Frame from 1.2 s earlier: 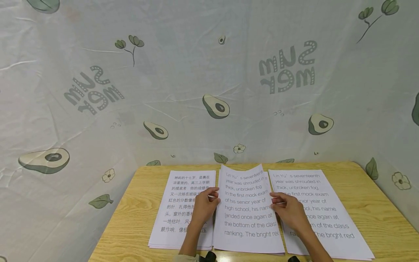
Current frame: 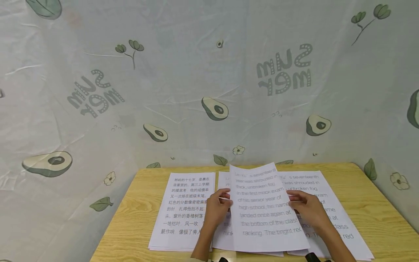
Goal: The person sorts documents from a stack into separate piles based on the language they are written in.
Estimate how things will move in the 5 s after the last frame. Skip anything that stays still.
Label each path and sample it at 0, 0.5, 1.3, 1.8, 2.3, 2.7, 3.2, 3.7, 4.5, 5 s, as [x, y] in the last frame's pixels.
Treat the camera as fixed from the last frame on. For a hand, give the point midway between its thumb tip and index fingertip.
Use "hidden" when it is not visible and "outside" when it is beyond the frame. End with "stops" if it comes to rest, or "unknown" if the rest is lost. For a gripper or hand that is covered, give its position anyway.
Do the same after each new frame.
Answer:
white sheet with English text: [263, 207] [280, 206] [307, 208] [313, 211] stops
white sheet with English text: [226, 218] [226, 218] [226, 218] [226, 218] [226, 218] [226, 218] [226, 218] [226, 218] [247, 220] [246, 218]
left hand: [235, 196] [252, 195] [276, 195] [284, 197] [285, 198] [269, 193] [242, 193] [221, 193] [221, 198] [222, 199]
right hand: [292, 196] [312, 198] [339, 200] [346, 203] [346, 205] [344, 204] [298, 203] [279, 202] [274, 205] [273, 204]

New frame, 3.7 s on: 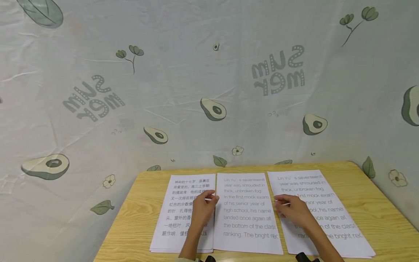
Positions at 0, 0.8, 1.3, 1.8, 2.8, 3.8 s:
white sheet with English text: [246, 210] [243, 207] [242, 204] [241, 202] [264, 197] [297, 197]
left hand: [221, 194] [221, 199] [222, 199] [221, 198] [240, 194] [271, 193]
right hand: [278, 200] [274, 204] [273, 203] [274, 201] [298, 197] [334, 196]

